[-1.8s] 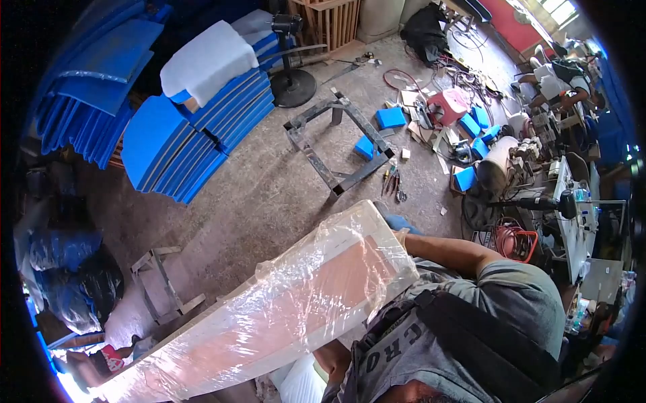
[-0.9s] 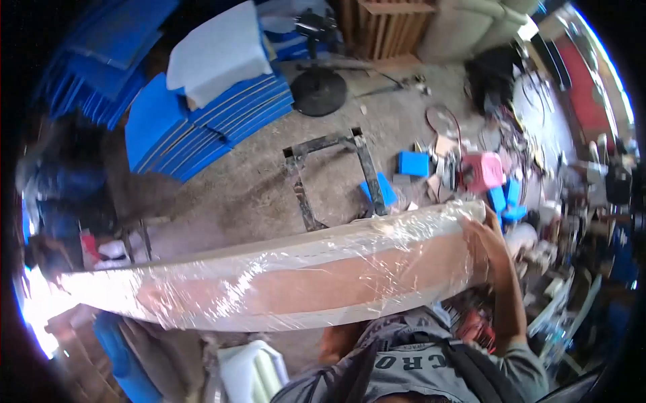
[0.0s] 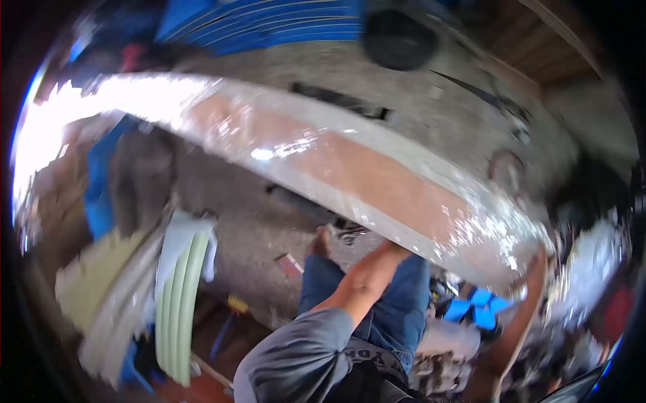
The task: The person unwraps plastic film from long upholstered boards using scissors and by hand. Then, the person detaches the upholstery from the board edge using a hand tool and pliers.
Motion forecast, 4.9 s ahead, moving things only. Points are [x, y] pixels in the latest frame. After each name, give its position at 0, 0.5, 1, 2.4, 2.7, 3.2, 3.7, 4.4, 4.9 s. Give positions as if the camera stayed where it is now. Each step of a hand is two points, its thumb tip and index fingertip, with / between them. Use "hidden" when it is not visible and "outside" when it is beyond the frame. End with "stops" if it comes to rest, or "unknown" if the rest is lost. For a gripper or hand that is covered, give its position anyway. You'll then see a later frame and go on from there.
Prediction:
long white upholstered board: [323, 166] [365, 166] [342, 118] stops
clear plastic film: [293, 149] [342, 151] [323, 115] stops
large metal scissors: [350, 234] [350, 234] [350, 234] [374, 291] [435, 299] [478, 284] [492, 255] [511, 222] [431, 169]
left hand: [398, 210]/[404, 210] [392, 218]/[397, 221] [315, 272]/[314, 264] [380, 274]/[386, 289] [466, 285]/[464, 283] [511, 248]/[512, 245] [515, 246]/[511, 242] [494, 281]/[492, 277] [357, 281]/[354, 277]
right hand: [530, 256]/[536, 245] [532, 233]/[536, 230] [389, 268]/[385, 270] [388, 330]/[380, 322] [426, 342]/[426, 333] [496, 316]/[476, 314] [511, 280]/[496, 284] [522, 263]/[534, 250] [440, 221]/[459, 196]

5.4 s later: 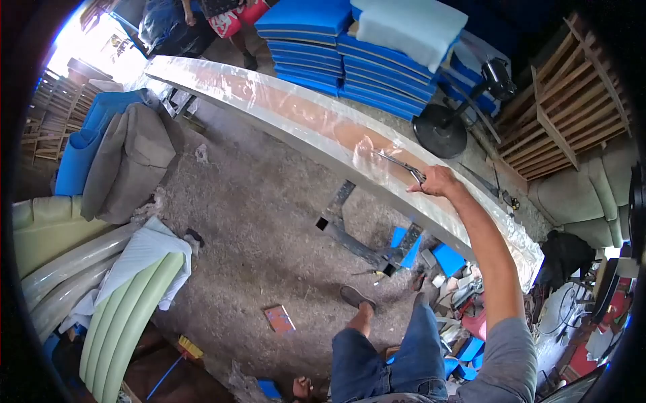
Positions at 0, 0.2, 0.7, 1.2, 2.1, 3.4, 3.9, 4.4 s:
clear plastic film: [283, 106] [283, 106] [283, 106] [283, 106] [283, 106] [283, 106] [171, 62] [173, 65]
large metal scissors: [406, 166] [363, 144] [278, 97] [211, 73] [164, 63] [153, 62] [147, 54] [146, 56]
left hand: [300, 378]/[306, 377] [278, 381]/[278, 385] [228, 319]/[231, 325] [186, 260]/[187, 262] [145, 112]/[145, 115] [134, 89]/[136, 91] [150, 62]/[149, 61] [148, 65]/[148, 67]
right hand: [409, 193]/[426, 181] [364, 167]/[385, 159] [274, 114]/[298, 105] [206, 84]/[224, 75] [160, 68]/[171, 63] [148, 65]/[156, 65] [145, 55]/[146, 58] [141, 56]/[142, 62]

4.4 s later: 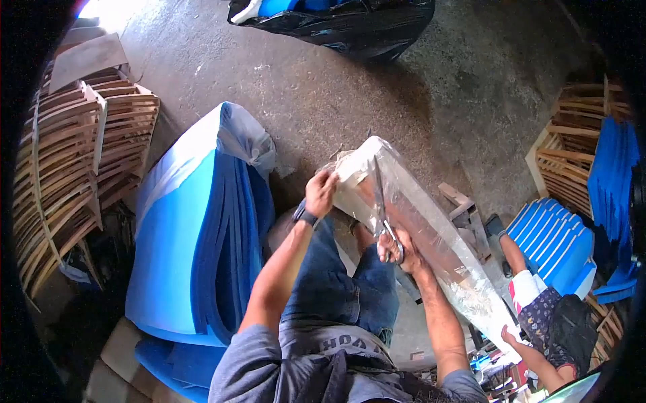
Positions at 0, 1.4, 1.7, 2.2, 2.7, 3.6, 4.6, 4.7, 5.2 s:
clear plastic film: [429, 217] [406, 185] [426, 208] [438, 187] [431, 213] stops
large metal scissors: [382, 212] [324, 183] [348, 250] [388, 259] [399, 187] [362, 201] [344, 158] [345, 160] [346, 155]
left hand: [336, 176]/[336, 184] [329, 161]/[333, 138] [362, 172]/[358, 160] [394, 118]/[390, 126] [347, 145]/[347, 142] [353, 146]/[353, 149] [351, 135]/[359, 133] [359, 142]/[370, 134] [357, 136]/[356, 139]
right hand: [385, 237]/[381, 246] [327, 206]/[311, 222] [324, 274]/[331, 276] [364, 271]/[367, 276] [377, 196]/[373, 210] [331, 223]/[338, 229] [344, 165]/[322, 182] [342, 170]/[323, 188] [340, 164]/[324, 182]

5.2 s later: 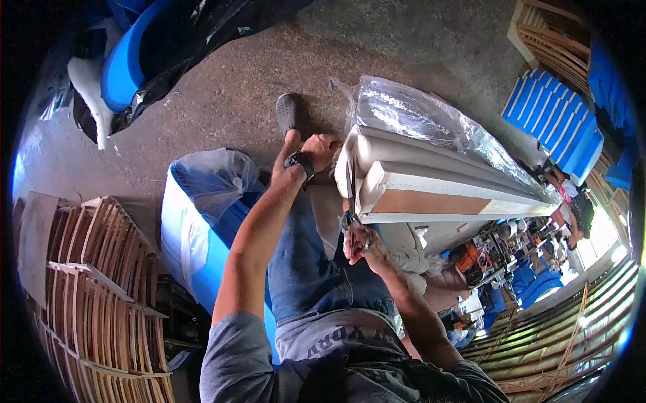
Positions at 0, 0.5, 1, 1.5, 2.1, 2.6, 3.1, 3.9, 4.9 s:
long white upholstered board: [444, 193] [444, 193] [444, 193] [444, 193] [444, 193] [477, 208] [493, 204] [492, 200] [529, 170]
large metal scissors: [351, 199] [352, 182] [354, 189] [355, 197] [345, 209] [352, 247] [421, 256] [416, 281] [437, 289]
left hand: [340, 145]/[339, 144] [338, 148]/[338, 149] [340, 151]/[341, 150] [339, 164]/[333, 163] [328, 158]/[324, 156] [403, 173]/[401, 163] [390, 167]/[369, 151] [369, 157]/[365, 153] [436, 221]/[434, 208]
right hand: [354, 224]/[347, 241] [348, 197]/[345, 213] [349, 204]/[347, 221] [349, 214]/[350, 233] [345, 227]/[341, 244] [354, 264]/[354, 270] [411, 263]/[404, 263] [414, 280]/[409, 280] [434, 291]/[428, 292]

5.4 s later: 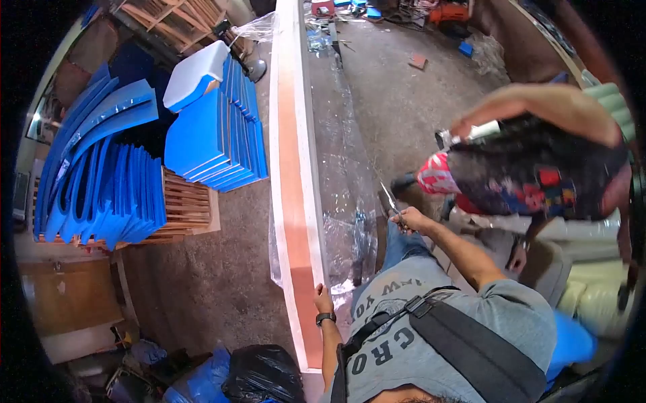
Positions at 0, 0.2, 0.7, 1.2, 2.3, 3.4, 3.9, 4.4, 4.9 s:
long white upholstered board: [293, 176] [293, 176] [293, 176] [293, 176] [293, 176] [293, 176] [291, 44] [298, 36] [285, 46]
large metal scissors: [393, 205] [397, 161] [429, 123] [436, 84] [399, 2] hidden outside outside outside
left hand: [322, 285]/[319, 283] [340, 247]/[339, 247] [347, 192]/[346, 198] [348, 112]/[347, 118] [358, 39]/[359, 43] [317, 12]/[317, 14] [295, 20]/[298, 25] [292, 17]/[293, 21] [327, 13]/[330, 14]
right hand: [391, 220]/[398, 227] [394, 173]/[400, 180] [424, 130]/[425, 135] [435, 91]/[438, 95] [403, 6]/[404, 8] outside outside outside outside

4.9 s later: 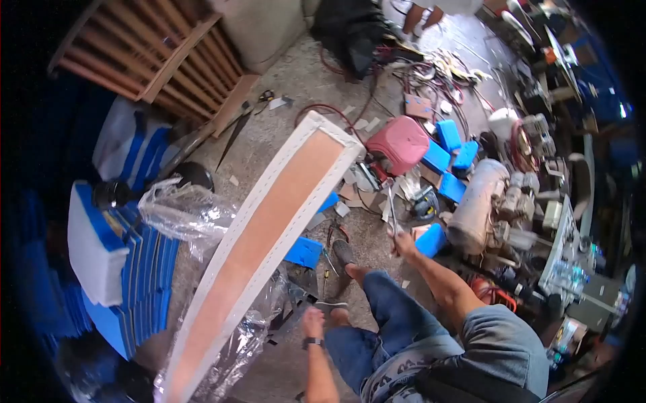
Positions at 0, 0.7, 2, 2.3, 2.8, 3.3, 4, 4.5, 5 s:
long white upholstered board: [252, 242] [252, 242] [252, 242] [252, 242] [252, 242] [252, 242] [252, 242] [252, 242] [231, 339]
large metal scissors: [394, 220] [458, 324] hidden hidden hidden hidden hidden hidden hidden
left hand: [309, 310]/[314, 310] [313, 325]/[317, 326] [400, 376]/[394, 375] [407, 385]/[406, 385] [408, 370]/[407, 366] [392, 376]/[384, 375] [381, 372]/[380, 370] [277, 362]/[279, 348] [234, 378]/[229, 356]
right hand: [388, 231]/[392, 243] [448, 332]/[444, 339] [548, 283]/[552, 278] [552, 273]/[555, 269] [503, 286]/[504, 281] [467, 319]/[467, 316] [452, 297]/[450, 293] [385, 169]/[375, 160] [358, 162]/[348, 156]

